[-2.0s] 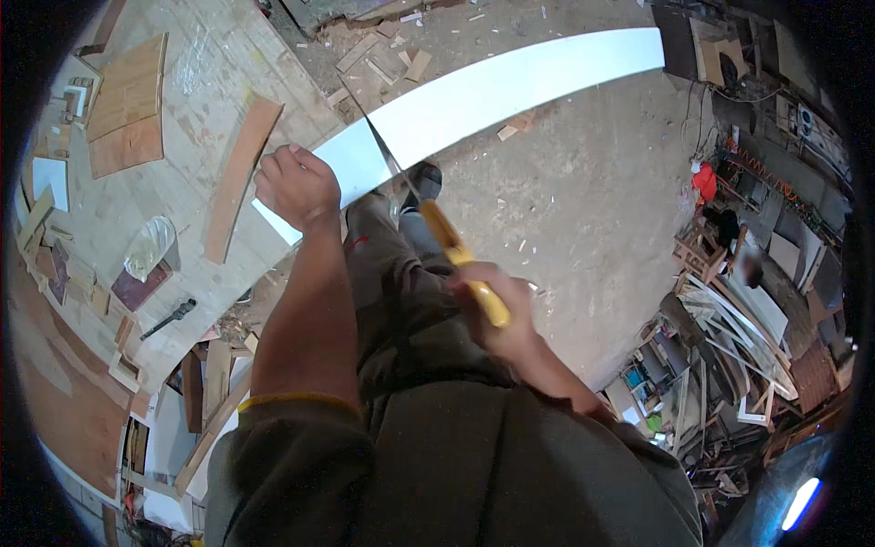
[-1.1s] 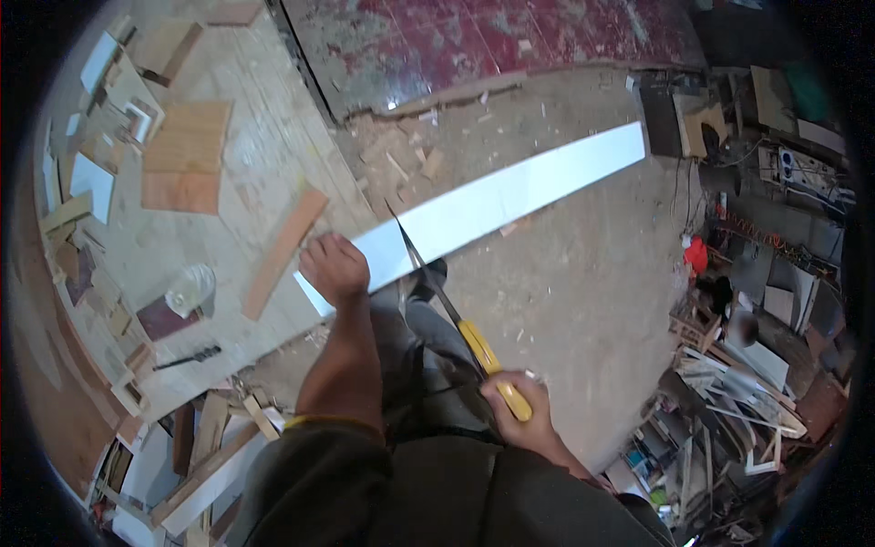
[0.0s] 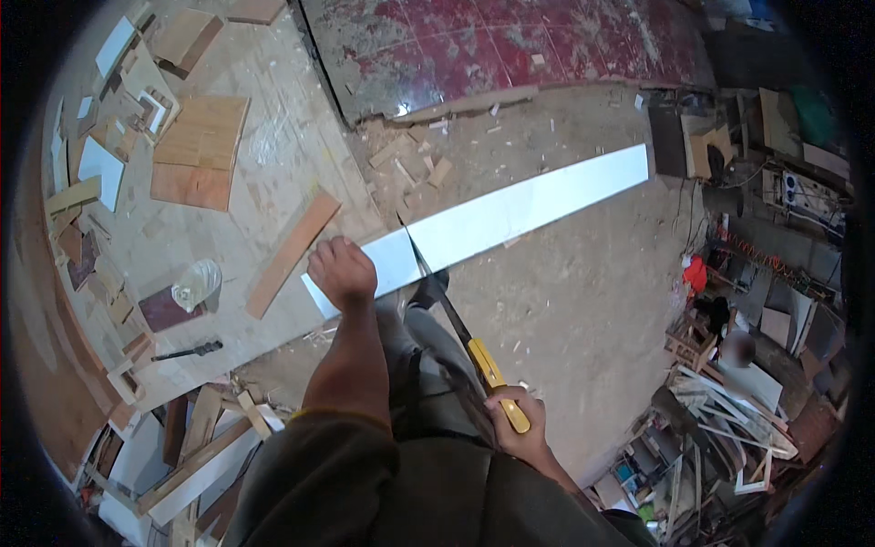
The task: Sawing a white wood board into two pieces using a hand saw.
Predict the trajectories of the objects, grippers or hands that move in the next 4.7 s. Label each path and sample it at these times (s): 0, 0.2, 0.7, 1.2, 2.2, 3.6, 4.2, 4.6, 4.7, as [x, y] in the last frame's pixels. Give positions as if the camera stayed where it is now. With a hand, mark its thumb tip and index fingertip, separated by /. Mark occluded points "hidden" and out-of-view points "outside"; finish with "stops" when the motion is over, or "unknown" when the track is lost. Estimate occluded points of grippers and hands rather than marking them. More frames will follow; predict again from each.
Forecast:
hand saw with yellow handle: [463, 335] [447, 302] [465, 337] [446, 289] [452, 302] [462, 328] stops
right hand: [485, 391]/[485, 385] [473, 398]/[474, 391] [484, 395]/[485, 390] [472, 367]/[473, 361] [483, 384]/[484, 379] [484, 381]/[484, 369] stops

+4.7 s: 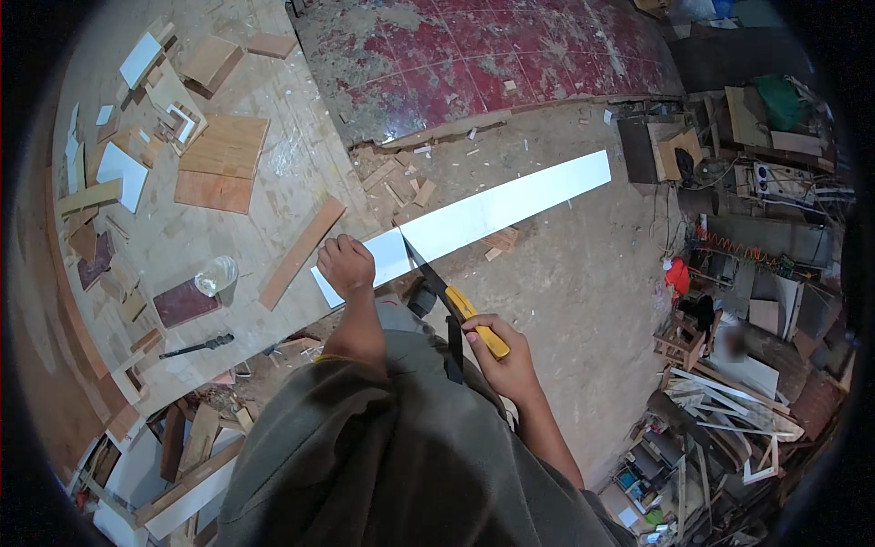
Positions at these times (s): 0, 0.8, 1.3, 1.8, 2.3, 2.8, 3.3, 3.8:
hand saw with yellow handle: [447, 289] [455, 300] [451, 308] [459, 312] [433, 278] [441, 295] [444, 297] [438, 288]
right hand: [471, 336]/[469, 326] [481, 345]/[480, 338] [477, 357]/[476, 350] [479, 356]/[478, 349] [458, 334]/[457, 326] [468, 346]/[467, 339] stops

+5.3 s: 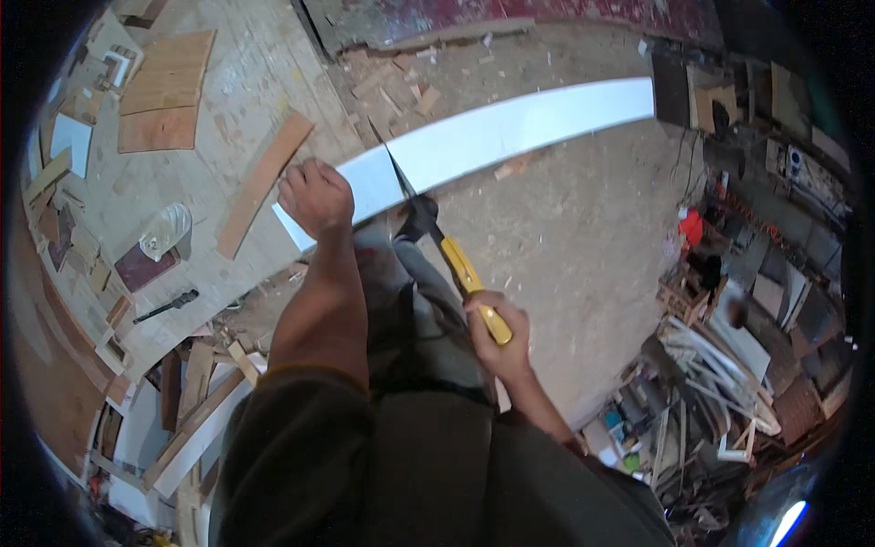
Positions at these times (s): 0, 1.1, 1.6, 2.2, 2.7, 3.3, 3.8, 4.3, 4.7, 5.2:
hand saw with yellow handle: [443, 238] [442, 237] [454, 270] [437, 234] [452, 268] [429, 213] [424, 202] [420, 165] [405, 162] [406, 186]
right hand: [470, 322]/[469, 316] [468, 317]/[466, 308] [480, 339]/[478, 332] [467, 316]/[465, 311] [477, 333]/[474, 325] [453, 269]/[448, 259] [451, 254]/[448, 241] [413, 132]/[419, 136] [385, 118]/[395, 124] [400, 170]/[403, 168]

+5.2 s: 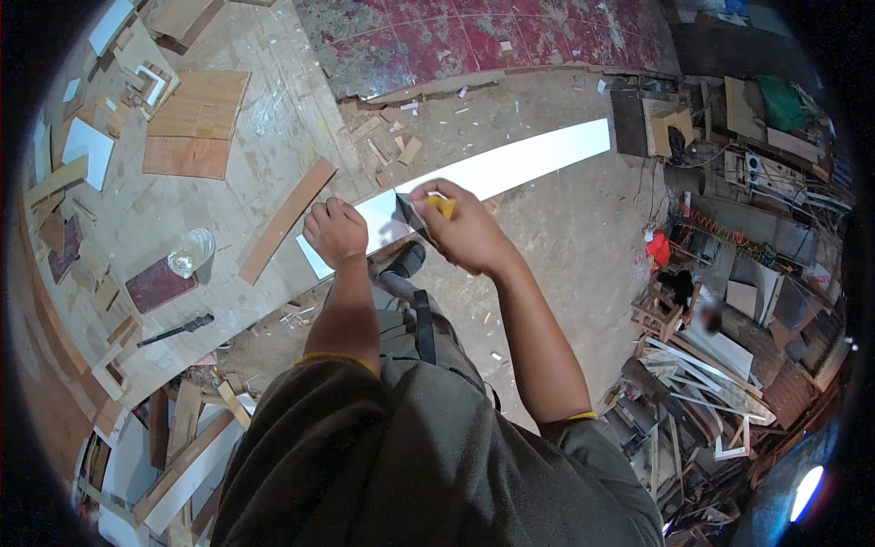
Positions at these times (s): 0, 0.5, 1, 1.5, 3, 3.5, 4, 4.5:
hand saw with yellow handle: [422, 219] [434, 252] [434, 255] [430, 259] [450, 299] [447, 309] [475, 328] [465, 250]
left hand: [341, 201]/[337, 205] [340, 201]/[335, 204] [339, 200]/[335, 203] [336, 198]/[330, 200] [335, 195]/[326, 195] stops
right hand: [419, 206]/[419, 206] [453, 303]/[451, 297] [452, 305]/[452, 297] [448, 312]/[448, 306] [465, 354]/[467, 352] [458, 359]/[460, 358] [511, 389]/[513, 364] [500, 309]/[494, 282]

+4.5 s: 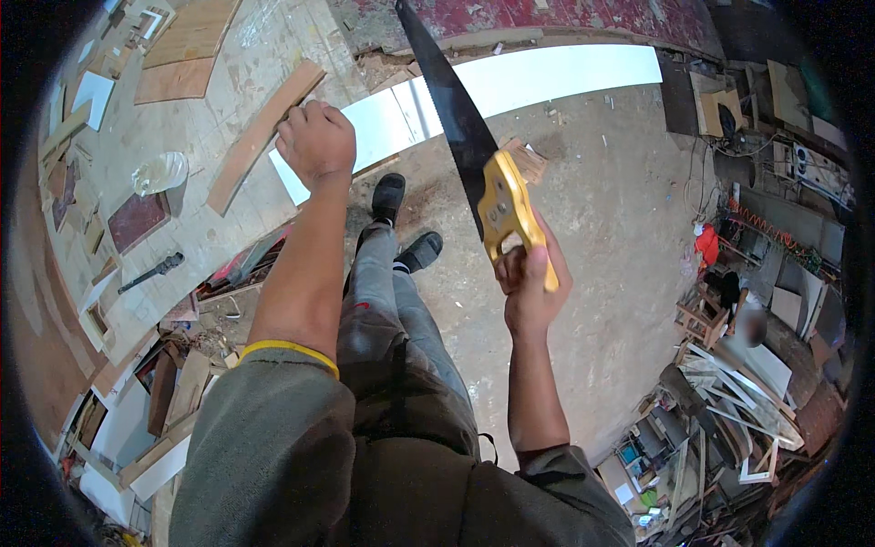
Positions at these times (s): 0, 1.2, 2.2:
hand saw with yellow handle: [481, 157] [447, 163] [457, 139]
left hand: [323, 108]/[316, 111] [326, 111]/[319, 115] [334, 117]/[329, 126]
right hand: [534, 244]/[526, 212] [485, 254]/[497, 202] [495, 175]/[498, 142]

